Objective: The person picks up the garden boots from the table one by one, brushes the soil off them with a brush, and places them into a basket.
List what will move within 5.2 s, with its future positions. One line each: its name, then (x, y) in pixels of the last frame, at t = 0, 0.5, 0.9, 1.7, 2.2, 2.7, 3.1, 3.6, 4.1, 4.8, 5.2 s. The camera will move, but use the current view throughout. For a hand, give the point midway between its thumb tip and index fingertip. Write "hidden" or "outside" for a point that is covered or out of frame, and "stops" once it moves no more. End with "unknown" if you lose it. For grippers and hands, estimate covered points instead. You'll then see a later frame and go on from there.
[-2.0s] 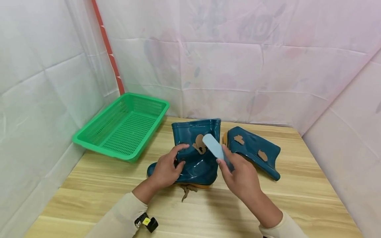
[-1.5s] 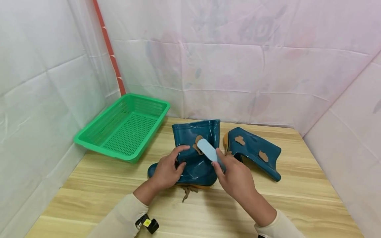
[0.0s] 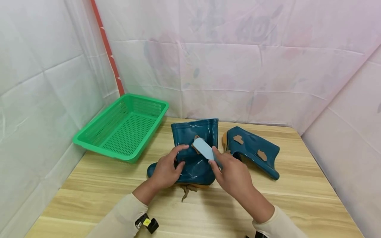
light blue brush: (207, 152) (212, 142) (207, 154) (206, 157) (207, 157) (211, 157) (208, 163) (212, 163) (217, 164) (221, 166) (224, 168)
left hand: (190, 156) (190, 156) (189, 156) (189, 156) (189, 156) (189, 156) (189, 156) (189, 156) (189, 154) (187, 146) (186, 147)
right hand: (215, 156) (220, 147) (215, 158) (215, 161) (216, 161) (220, 163) (215, 169) (220, 168) (224, 168) (228, 170) (231, 172)

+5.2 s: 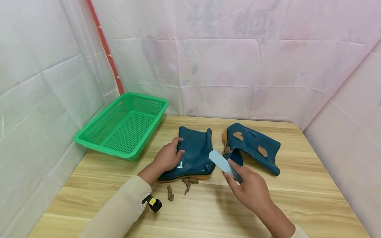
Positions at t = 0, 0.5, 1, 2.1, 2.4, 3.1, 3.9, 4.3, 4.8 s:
teal rubber boot: (193, 155) (193, 155) (193, 155) (195, 153) (192, 150) (191, 150) (191, 149) (193, 145) (198, 141)
light blue brush: (224, 165) (225, 166) (227, 167) (230, 169) (236, 166) (242, 166) (243, 166) (248, 164) (247, 164)
left hand: (186, 145) (185, 157) (183, 167) (192, 159) (218, 161) (224, 158) (222, 160) (222, 151) (216, 152)
right hand: (231, 169) (233, 170) (235, 171) (239, 173) (244, 170) (250, 170) (252, 170) (256, 168) (255, 168)

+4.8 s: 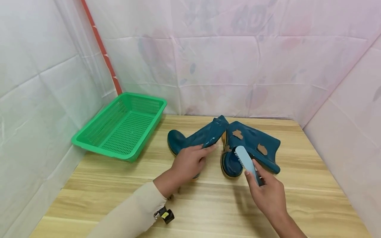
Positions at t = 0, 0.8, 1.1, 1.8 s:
light blue brush: (247, 163) (239, 166) stops
left hand: (215, 151) (185, 151) (189, 158) (190, 156)
right hand: (255, 167) (247, 171) stops

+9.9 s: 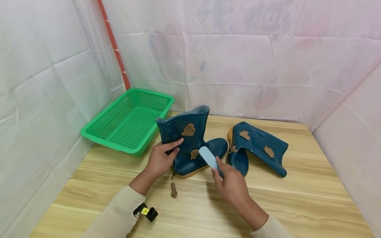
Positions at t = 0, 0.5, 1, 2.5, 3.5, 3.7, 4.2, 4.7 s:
light blue brush: (210, 159) (211, 162) (209, 164) (205, 165) (208, 161) (206, 167) (205, 165) (204, 164)
right hand: (219, 164) (219, 167) (218, 167) (214, 170) (217, 166) (215, 171) (214, 170) (215, 167)

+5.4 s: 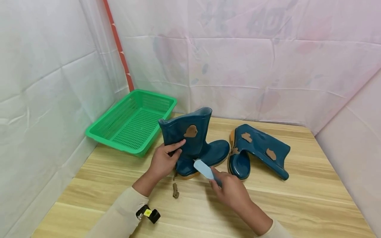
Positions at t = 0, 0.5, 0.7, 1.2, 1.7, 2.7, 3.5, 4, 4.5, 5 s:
light blue brush: (206, 171) (208, 170) (209, 181) (211, 168) (216, 157) (213, 147) (209, 152) (207, 154) stops
right hand: (215, 175) (216, 174) (217, 184) (219, 172) (224, 162) (221, 153) (217, 156) stops

